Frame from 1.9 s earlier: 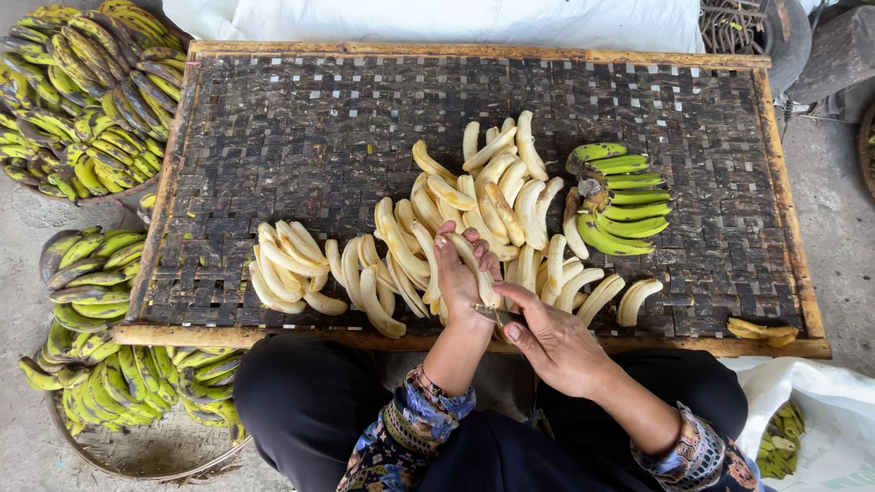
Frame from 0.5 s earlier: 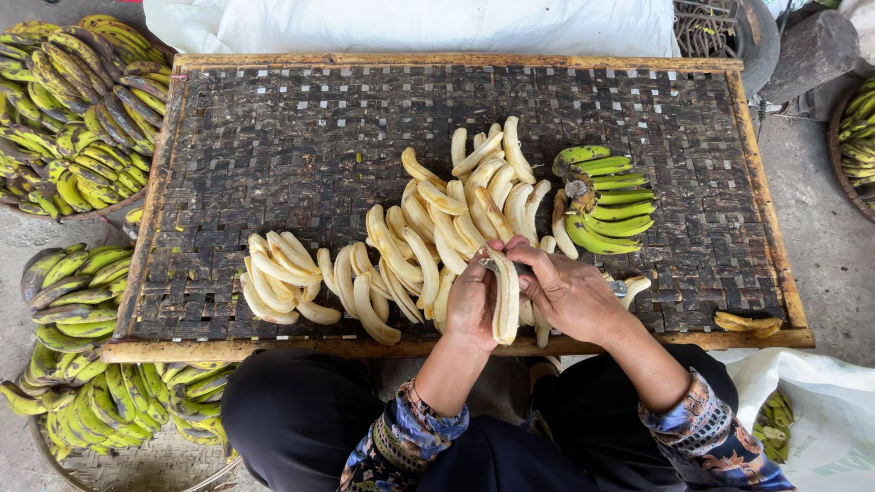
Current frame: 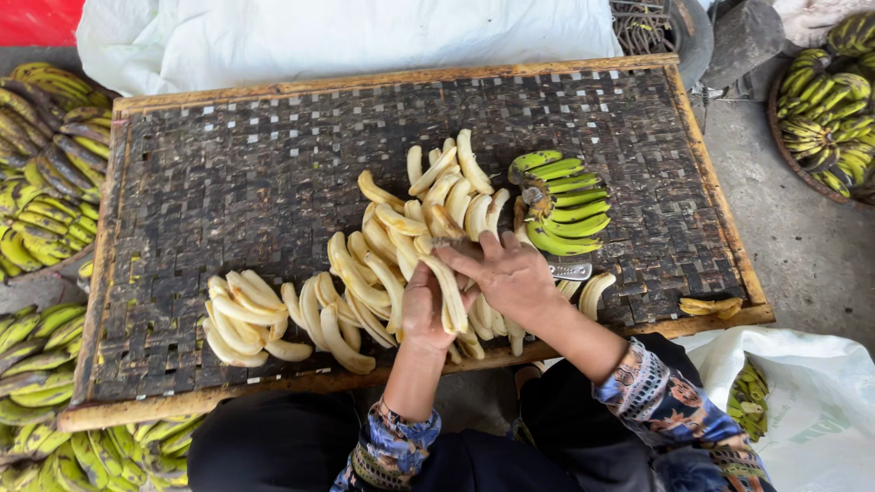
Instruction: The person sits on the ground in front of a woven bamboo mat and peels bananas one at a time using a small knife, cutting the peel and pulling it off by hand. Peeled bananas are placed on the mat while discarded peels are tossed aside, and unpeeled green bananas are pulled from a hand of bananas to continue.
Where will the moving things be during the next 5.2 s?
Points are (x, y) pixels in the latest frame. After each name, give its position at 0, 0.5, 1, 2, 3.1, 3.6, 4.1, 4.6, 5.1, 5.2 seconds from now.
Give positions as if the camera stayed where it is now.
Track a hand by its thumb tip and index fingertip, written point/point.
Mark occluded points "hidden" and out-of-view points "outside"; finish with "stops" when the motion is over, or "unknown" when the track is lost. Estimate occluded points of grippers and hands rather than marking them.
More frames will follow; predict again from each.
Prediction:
small knife: (547, 268) (544, 203) (537, 213) hidden (488, 264) (480, 268) (516, 258) (526, 226) (497, 277) (499, 280)
peeled banana: (448, 290) (272, 293) (276, 291) hidden (293, 291) stops
single banana: hidden hidden hidden (597, 267) (470, 275) (481, 276) (475, 270) (427, 270) (456, 306) (456, 308)
left hand: (429, 259)/(449, 245) (251, 274)/(228, 267) (258, 269)/(214, 277) (292, 256)/(285, 242) (492, 275)/(479, 256) (487, 281)/(474, 252) (480, 272)/(467, 252) (396, 260)/(400, 233) (442, 274)/(448, 263) (447, 271)/(451, 257)
right hand: (481, 260)/(443, 242) (543, 238)/(566, 219) (531, 225)/(558, 205) (580, 215)/(588, 224) (499, 270)/(490, 229) (487, 282)/(500, 251) (529, 230)/(509, 245) (517, 242)/(518, 233) (474, 288)/(475, 281) (470, 291)/(477, 282)

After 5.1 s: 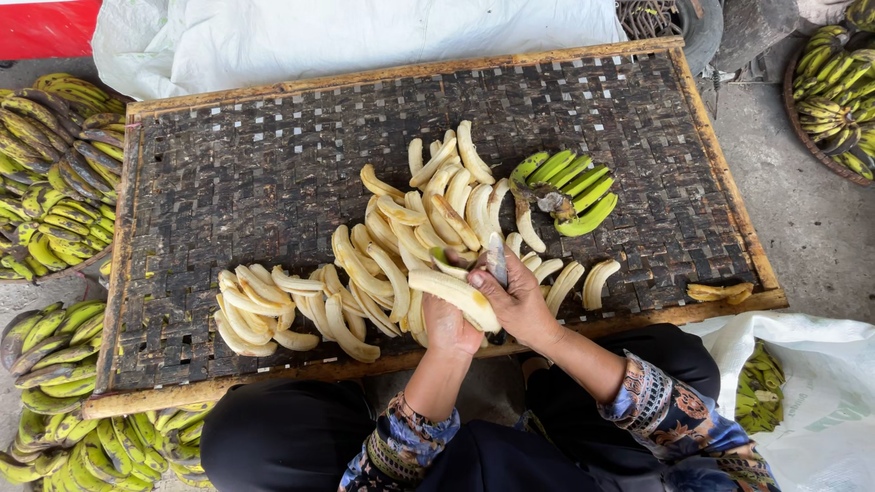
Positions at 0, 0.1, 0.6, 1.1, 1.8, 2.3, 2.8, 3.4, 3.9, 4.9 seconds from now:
small knife: (496, 265) (498, 269) (660, 229) (693, 242) (740, 261) (453, 318) (435, 313) (435, 281) (428, 256) (550, 193)
single banana: (457, 295) (457, 298) (471, 290) (398, 263) (443, 279) (415, 273) (417, 277) (459, 295) (456, 295) (274, 257)
banana peel: (454, 258) (451, 258) (572, 227) (792, 397) hidden hidden hidden hidden hidden hidden
left hand: (443, 264)/(448, 253) (447, 261)/(451, 248) (450, 244)/(458, 230) (361, 242)/(361, 221) (407, 253)/(409, 235) (379, 256)/(375, 241) (378, 263)/(378, 247) (424, 251)/(438, 246) (439, 255)/(450, 246) (259, 219)/(235, 212)
right hand: (473, 277)/(474, 270) (469, 280)/(476, 271) (610, 227)/(621, 227) (799, 361)/(831, 382) (730, 258)/(732, 236) (473, 338)/(457, 298) (463, 331)/(454, 286) (476, 300)/(464, 265) (473, 277)/(457, 249) (549, 227)/(577, 193)

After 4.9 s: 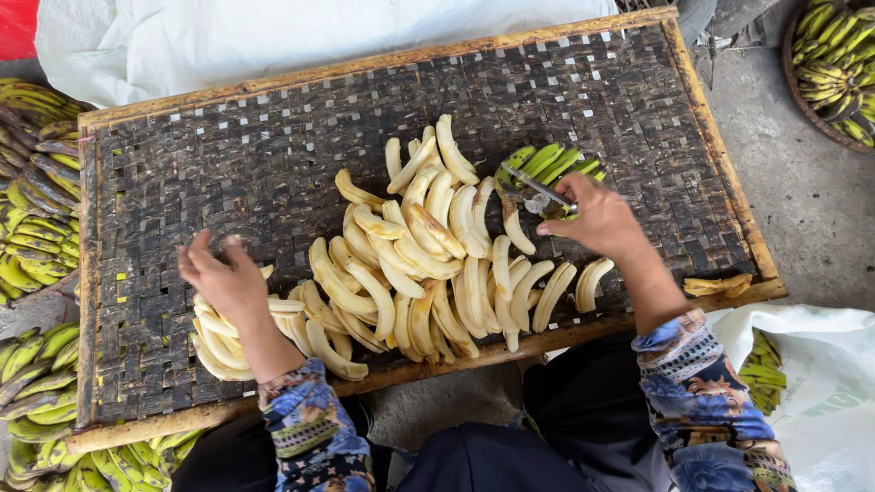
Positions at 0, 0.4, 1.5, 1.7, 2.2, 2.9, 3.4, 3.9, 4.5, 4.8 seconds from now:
small knife: (537, 189) (528, 166) (644, 154) (669, 155) (634, 140) (634, 145) (673, 146) (855, 148) (663, 227) (578, 263)
hand of green bananas: (551, 178) (548, 169) (588, 188) (594, 190) (577, 187) (570, 180) (588, 191) hidden hidden hidden
single banana: hidden hidden hidden hidden hidden hidden (576, 171) (548, 147) (491, 248) (466, 267)
banana crown stem: hidden hidden hidden hidden hidden hidden (631, 134) (826, 127) (741, 395) hidden
left hand: (229, 236)/(202, 230) (388, 221)/(383, 204) (468, 253)/(470, 240) (513, 250)/(505, 224) (587, 181)/(576, 131) (573, 140)/(562, 128) (602, 187)/(578, 135) (569, 133)/(564, 124) (473, 212)/(484, 217) (438, 250)/(452, 247)
right hand: (539, 225)/(566, 187) (533, 203)/(551, 168) (631, 180)/(657, 159) (627, 171)/(636, 164) (600, 169)/(607, 161) (600, 156)/(609, 156) (638, 145)/(633, 152) (820, 138)/(789, 139) (775, 363)/(847, 365) (609, 314)/(598, 265)

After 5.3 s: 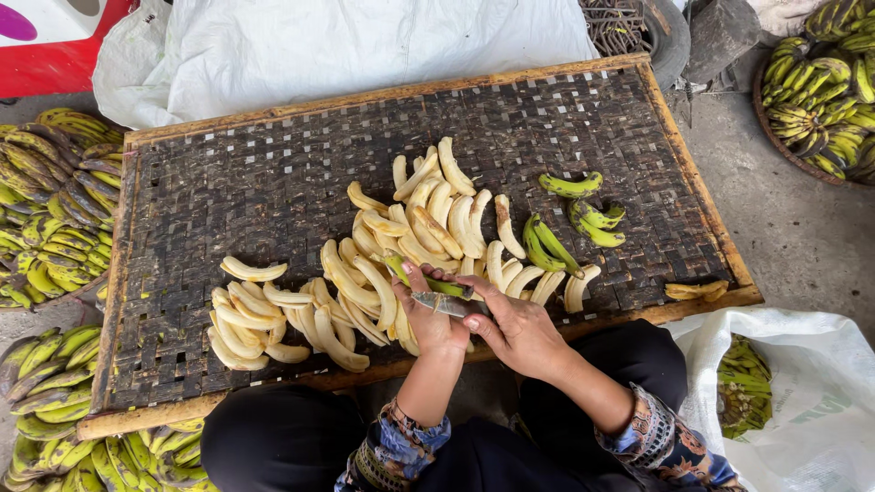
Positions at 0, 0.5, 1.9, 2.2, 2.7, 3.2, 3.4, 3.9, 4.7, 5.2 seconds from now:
small knife: (446, 305) (515, 283) (493, 272) (497, 277) (528, 252) (767, 257) (788, 270) (832, 300) (446, 350) (447, 336)
single banana: (431, 282) (472, 298) (461, 283) (462, 287) (474, 291) (484, 292) (465, 296) (461, 298) (430, 305) (450, 313)
banana peel: hidden hidden hidden hidden (481, 263) (655, 247) (860, 324) hidden hidden hidden
left hand: (408, 270)/(406, 267) (459, 275)/(491, 267) (444, 281)/(451, 264) (440, 287)/(443, 268) (443, 271)/(466, 255) (481, 281)/(493, 255) (448, 261)/(478, 253) (435, 264)/(450, 250) (376, 280)/(395, 268) (396, 278)/(415, 271)
right hand: (467, 321)/(464, 275) (514, 299)/(503, 285) (484, 283)/(498, 261) (480, 280)/(490, 264) (496, 266)/(501, 256) (704, 247)/(714, 245) outside (826, 320)/(855, 309) (463, 362)/(460, 315) (474, 348)/(464, 307)

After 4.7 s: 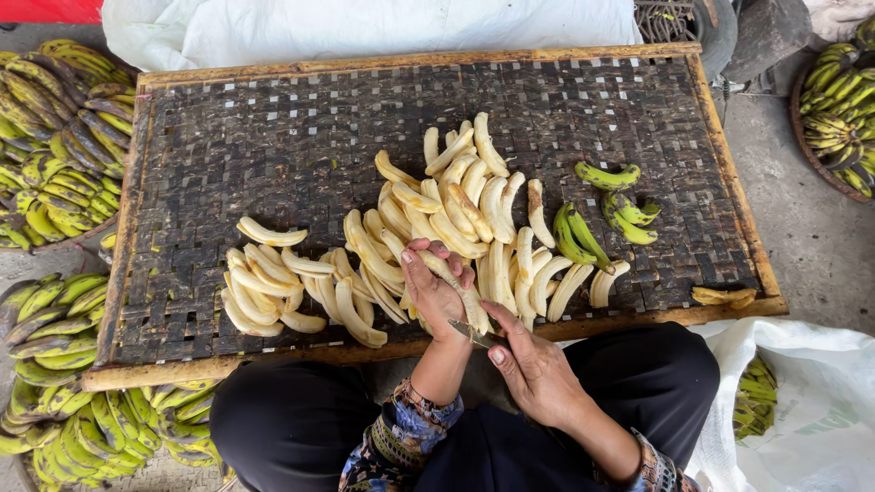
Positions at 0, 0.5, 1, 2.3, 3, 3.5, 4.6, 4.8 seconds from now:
small knife: (474, 335) (476, 321) (474, 327) (470, 264) (682, 138) (633, 169) (464, 284) (465, 291)
single banana: (458, 287) (478, 297) (463, 294) (485, 308) (240, 221) (247, 233) stops
single banana: (636, 212) (636, 212) (636, 212) (636, 212) (636, 212) (637, 203) (453, 249) (466, 251)
left hand: (405, 256)/(425, 246) (425, 255)/(445, 251) (414, 253)/(433, 248) (475, 249)/(482, 258) (217, 162)/(201, 164) (282, 155)/(269, 147) (436, 231)/(429, 219) (442, 232)/(445, 209)
right hand: (491, 349)/(490, 300) (503, 336)/(496, 292) (497, 342)/(489, 305) (502, 284)/(494, 257) (674, 155)/(692, 143) (618, 189)/(644, 178) (484, 293)/(489, 249) (486, 300)/(493, 267)

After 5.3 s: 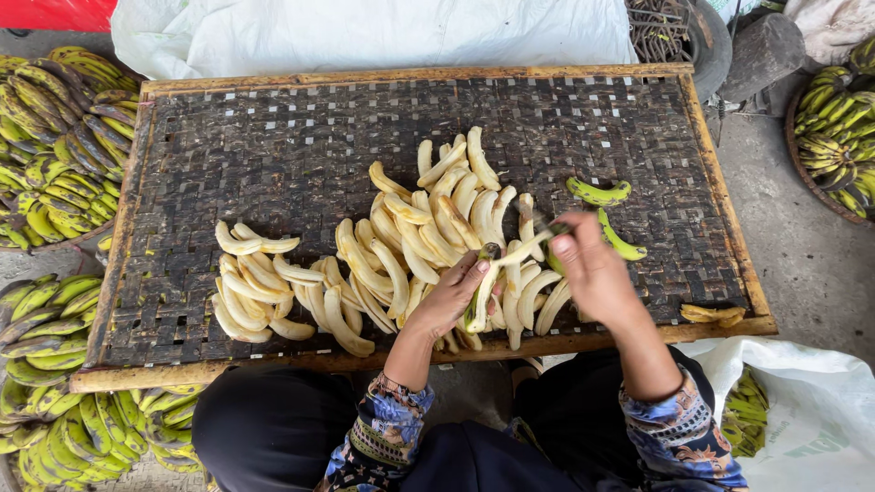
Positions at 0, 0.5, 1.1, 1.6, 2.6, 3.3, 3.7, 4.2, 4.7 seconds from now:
small knife: (550, 227) (517, 254) (527, 254) (525, 266) (514, 274) outside (687, 362) (462, 334) (443, 335)
single banana: (480, 288) (493, 283) (495, 290) (507, 299) (454, 284) (379, 246) (418, 260) (411, 268) (419, 280)
banana peel: hidden hidden hidden hidden (468, 256) (811, 337) (744, 413) hidden hidden
left hand: (487, 261)/(503, 261) (479, 255)/(497, 238) (479, 266)/(491, 256) (494, 271)/(499, 261) (438, 254)/(443, 242) (356, 242)/(381, 225) (396, 239)/(403, 231) (367, 247)/(382, 229) (368, 256)/(382, 246)
right hand: (556, 238)/(560, 225) (506, 267)/(521, 246) (513, 267)/(518, 259) (511, 265)/(518, 258) (487, 282)/(487, 278) (846, 351)/(847, 357) (807, 388)/(851, 400) (469, 349)/(464, 306) (450, 349)/(450, 301)

